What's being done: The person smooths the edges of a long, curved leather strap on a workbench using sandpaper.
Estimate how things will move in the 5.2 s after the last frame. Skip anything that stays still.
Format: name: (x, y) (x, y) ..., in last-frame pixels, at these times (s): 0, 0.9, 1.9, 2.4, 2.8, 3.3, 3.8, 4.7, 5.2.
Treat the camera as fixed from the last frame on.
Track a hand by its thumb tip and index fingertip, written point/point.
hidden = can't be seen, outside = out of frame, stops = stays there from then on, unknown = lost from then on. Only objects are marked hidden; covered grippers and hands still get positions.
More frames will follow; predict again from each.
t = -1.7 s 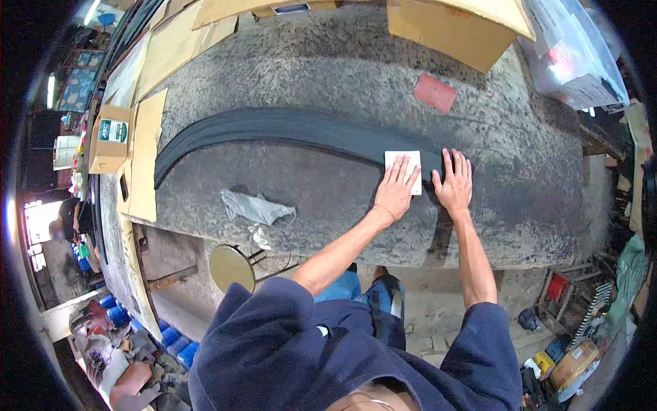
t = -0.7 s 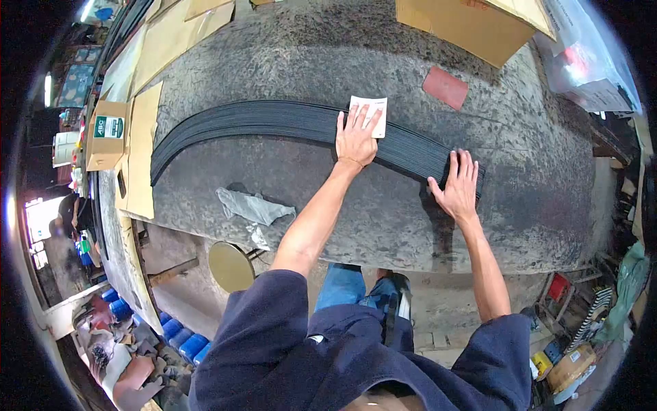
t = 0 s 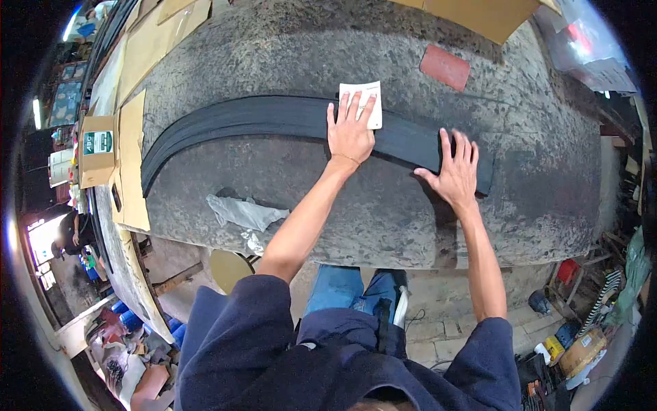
white-backed sandpaper sheet: (360, 106) (369, 148) (393, 158) (398, 156) (419, 163) (407, 154) (297, 123) (391, 158) (314, 120)
left hand: (365, 125)/(372, 97) (370, 166)/(375, 145) (390, 176)/(396, 154) (397, 176)/(402, 154) (418, 184)/(427, 161) (408, 175)/(414, 162) (323, 137)/(325, 118) (388, 174)/(399, 157) (320, 139)/(321, 121)
right hand: (417, 170)/(445, 130) (424, 161)/(440, 128) (419, 163)/(441, 128) (425, 164)/(445, 129) (438, 170)/(462, 133) stops

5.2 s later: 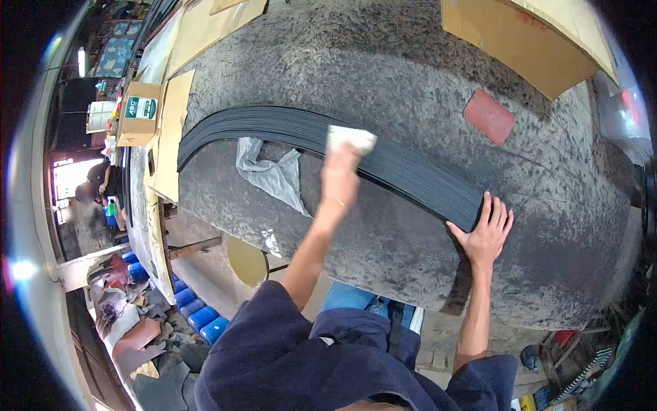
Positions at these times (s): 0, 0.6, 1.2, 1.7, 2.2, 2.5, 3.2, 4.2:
white-backed sandpaper sheet: (349, 146) (392, 176) (374, 170) (308, 148) (372, 173) (364, 169) (332, 129) (331, 126)
left hand: (351, 165)/(356, 148) (394, 190)/(399, 177) (377, 187)/(390, 171) (336, 167)/(341, 147) (369, 192)/(382, 174) (357, 184)/(368, 166) (337, 140)/(338, 122) (332, 139)/(338, 123)
right hand: (452, 220)/(490, 191) (451, 223)/(488, 194) (400, 195)/(424, 153) (396, 189)/(423, 152) stops

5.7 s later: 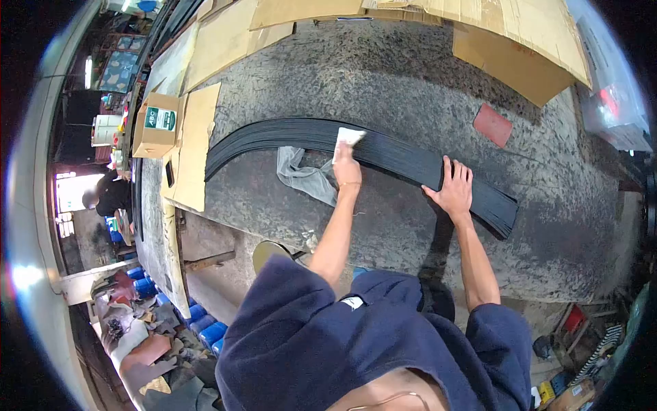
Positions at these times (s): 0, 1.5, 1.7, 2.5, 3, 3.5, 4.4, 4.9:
white-backed sandpaper sheet: (348, 145) (392, 166) (365, 155) (363, 123) (365, 121) (362, 120) (381, 155) (406, 172)
left hand: (360, 155)/(360, 141) (388, 181)/(393, 167) (373, 170)/(371, 155) (364, 138)/(368, 120) (366, 135)/(369, 115) (363, 134)/(364, 115) (374, 169)/(380, 153) (377, 172)/(380, 155)
right hand: (426, 186)/(447, 156) (436, 192)/(459, 163) (435, 193)/(459, 163) (418, 178)/(446, 155) (421, 170)/(447, 148) (425, 184)/(452, 157) stops

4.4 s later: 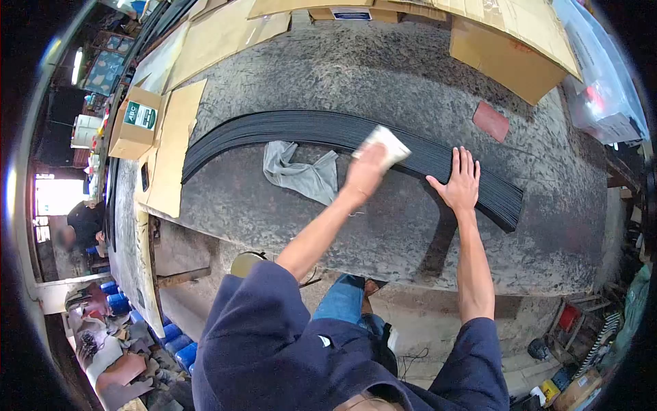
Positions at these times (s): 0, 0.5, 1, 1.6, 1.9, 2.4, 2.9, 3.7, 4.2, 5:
white-backed sandpaper sheet: (381, 149) (408, 167) (391, 144) (408, 143) (399, 138) (373, 123) (409, 143) (397, 141) (395, 133) (369, 128)
left hand: (374, 164)/(380, 147) (377, 168)/(380, 150) (386, 161)/(391, 146) (403, 161)/(407, 144) (394, 155)/(396, 141) (373, 137)/(372, 123) (419, 166)/(425, 139) (394, 156)/(402, 140) (398, 146)/(399, 135) (391, 148)/(391, 131)

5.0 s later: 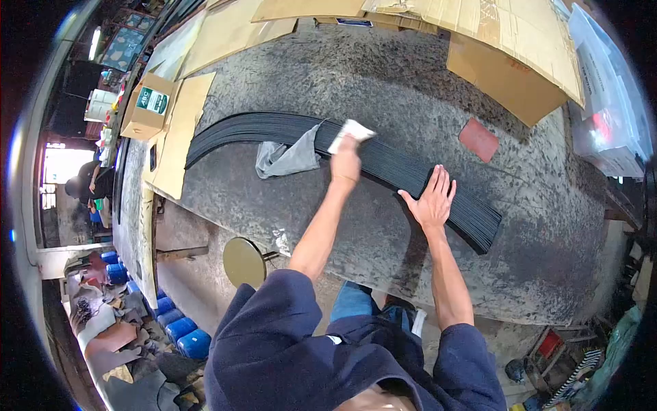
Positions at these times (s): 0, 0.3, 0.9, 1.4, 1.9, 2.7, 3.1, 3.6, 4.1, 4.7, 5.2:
white-backed sandpaper sheet: (351, 138) (388, 164) (334, 149) (404, 178) (428, 189) (441, 175) (439, 178) (431, 195) (393, 169) (386, 164) (407, 164)
left hand: (370, 159)/(372, 142) (379, 180)/(383, 165) (366, 160)/(371, 155) (403, 187)/(402, 178) (422, 201)/(431, 191) (441, 189)/(447, 176) (440, 190)/(443, 177) (427, 209)/(435, 200) (388, 183)/(396, 171) (385, 175)/(385, 163) (398, 171)/(401, 163)
right hand: (401, 191)/(439, 166) (400, 195)/(436, 166) (425, 198)/(457, 177) (440, 192)/(461, 178) (453, 196)/(461, 179) (452, 196)/(463, 180) (452, 197)/(465, 178) (460, 198)/(467, 180) stops

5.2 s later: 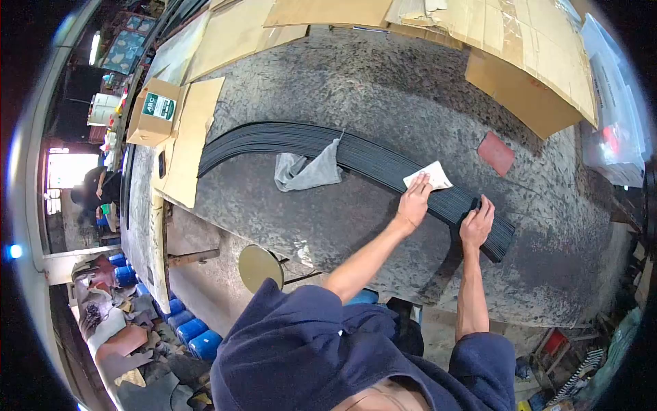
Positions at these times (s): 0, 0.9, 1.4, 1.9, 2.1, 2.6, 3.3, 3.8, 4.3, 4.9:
white-backed sandpaper sheet: (428, 179) (370, 242) (371, 247) (371, 247) (371, 247) (371, 247) (437, 229) (439, 202) (409, 190) (491, 234)
left hand: (420, 186)/(423, 177) (373, 244)/(374, 233) (409, 185)/(407, 157) (410, 181)/(409, 153) (410, 181)/(406, 152) (411, 182)/(408, 153) (393, 189)/(403, 153) (394, 190)/(401, 149) stops
right hand: (478, 209)/(484, 194) (472, 205)/(480, 195) (458, 211)/(479, 198) (455, 203)/(477, 192) (445, 204)/(464, 188) (433, 212)/(450, 197) (432, 236)/(440, 229) (421, 198)/(439, 190) (417, 206)/(425, 193) (476, 235)/(486, 229)

